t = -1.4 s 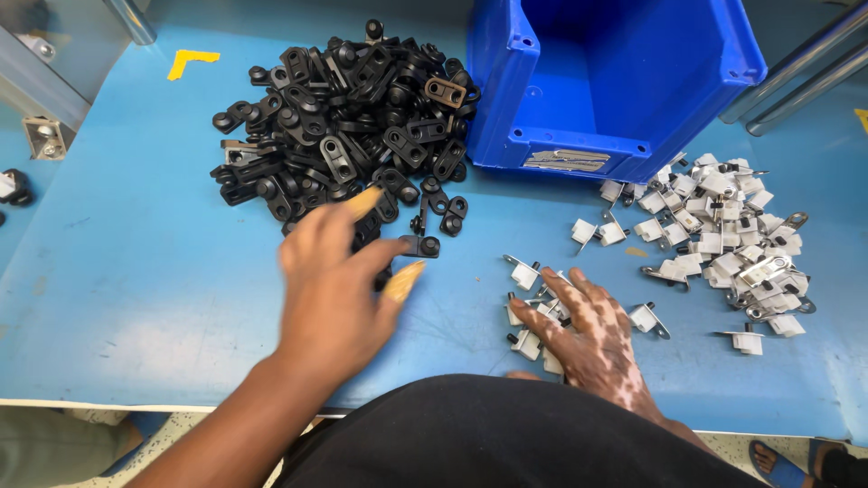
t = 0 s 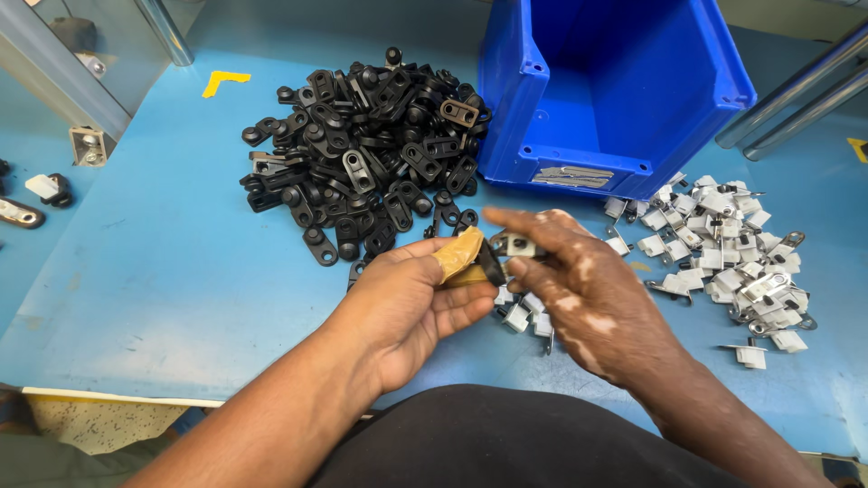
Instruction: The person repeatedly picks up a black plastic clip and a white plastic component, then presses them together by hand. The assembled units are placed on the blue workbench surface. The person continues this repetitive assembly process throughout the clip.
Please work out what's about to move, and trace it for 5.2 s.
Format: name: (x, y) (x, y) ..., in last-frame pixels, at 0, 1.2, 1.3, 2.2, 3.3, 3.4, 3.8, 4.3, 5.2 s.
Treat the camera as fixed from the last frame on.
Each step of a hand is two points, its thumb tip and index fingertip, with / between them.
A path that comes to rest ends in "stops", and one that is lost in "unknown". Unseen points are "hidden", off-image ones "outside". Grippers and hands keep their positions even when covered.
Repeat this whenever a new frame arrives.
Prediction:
black plastic clip: (490, 263) (542, 259) (544, 256) (574, 210) (552, 160) (549, 164) (555, 187) (498, 221) (434, 362)
white plastic component with metal tab: (519, 245) (563, 229) (540, 212) (618, 200) (582, 196) (575, 186) (529, 230) (513, 237) (419, 366)
left hand: (455, 257)/(478, 249) (511, 244)/(527, 229) (504, 240)/(513, 203) (530, 212)/(541, 158) (518, 172)/(534, 91) (516, 171)/(537, 85) (516, 201)/(537, 152) (420, 184)/(455, 180) (376, 217)/(391, 205)
right hand: (505, 255)/(491, 201) (559, 252)/(550, 217) (545, 245)/(537, 221) (592, 226)/(655, 165) (551, 205)/(587, 157) (548, 208)/(592, 149) (499, 251)/(568, 205) (501, 267)/(553, 229) (507, 231)/(497, 225)

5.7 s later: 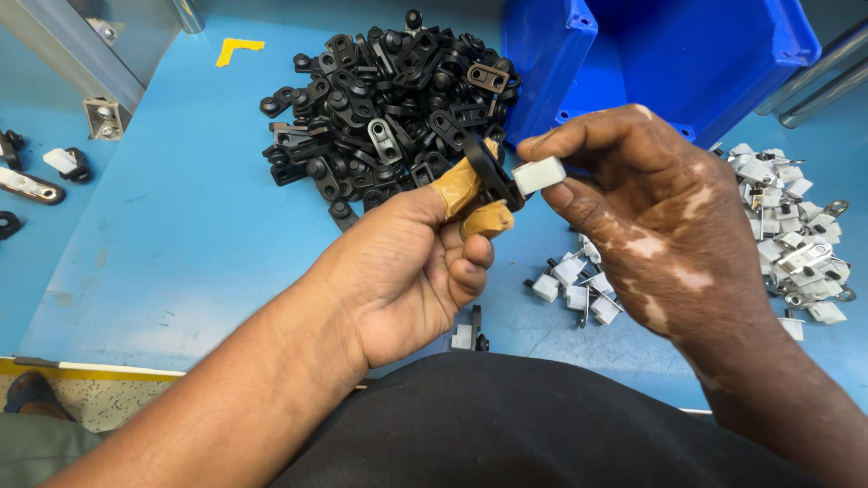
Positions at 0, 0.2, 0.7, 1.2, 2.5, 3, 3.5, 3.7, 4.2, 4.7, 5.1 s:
black plastic clip: (491, 171) (505, 185) (549, 122) (569, 192) (589, 150) (639, 110) (659, 115) (632, 175) (596, 156) (558, 135) (588, 134)
white plastic component with metal tab: (538, 175) (540, 191) (587, 125) (601, 149) (628, 157) (682, 66) (730, 88) (711, 134) (682, 92) (601, 148) (564, 197)
left hand: (462, 186)/(502, 193) (464, 200)/(497, 211) (556, 161)/(586, 60) (549, 168)/(567, 120) (526, 168)/(565, 170) (598, 124)/(624, 24) (576, 125)/(614, 66) (584, 155)/(607, 108) (560, 110)/(587, 12) (509, 127)/(545, 28) (543, 164)/(536, 98)
right hand: (540, 193)/(541, 157) (552, 208)/(548, 175) (583, 171)/(606, 124) (593, 170)/(608, 140) (642, 181)/(648, 136) (666, 103)/(692, 71) (689, 128)/(753, 78) (678, 146)/(721, 109) (633, 125)/(653, 97) (559, 179)/(625, 128) (498, 247)/(594, 174)

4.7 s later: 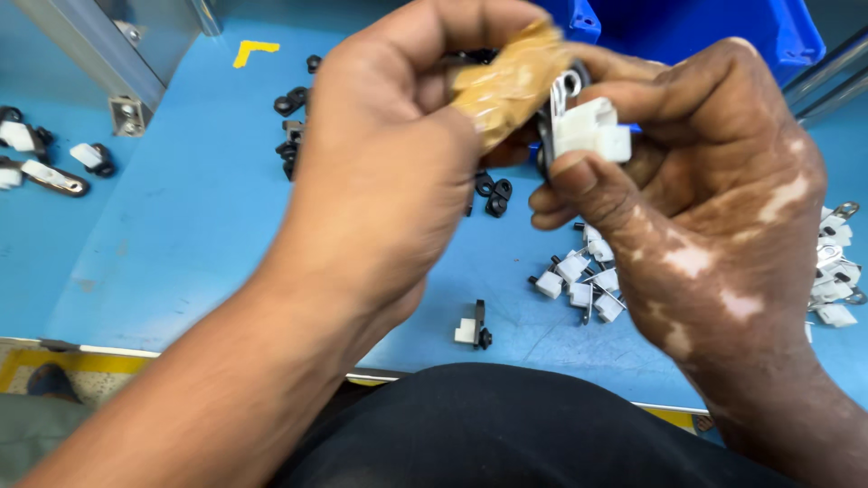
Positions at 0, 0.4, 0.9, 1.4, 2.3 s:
black plastic clip: (553, 122) (580, 119) (483, 237) (431, 310) hidden
white plastic component with metal tab: (591, 131) (556, 176) (488, 252) (417, 317) hidden
left hand: (509, 116)/(542, 23) (539, 148)/(533, 87) (423, 197)/(416, 173) (404, 207)/(387, 192) (468, 156)/(500, 173)
right hand: (553, 163)/(617, 116) (496, 226)/(588, 159) (463, 281)/(510, 231) (547, 317)/(531, 271) (535, 183)/(547, 139)

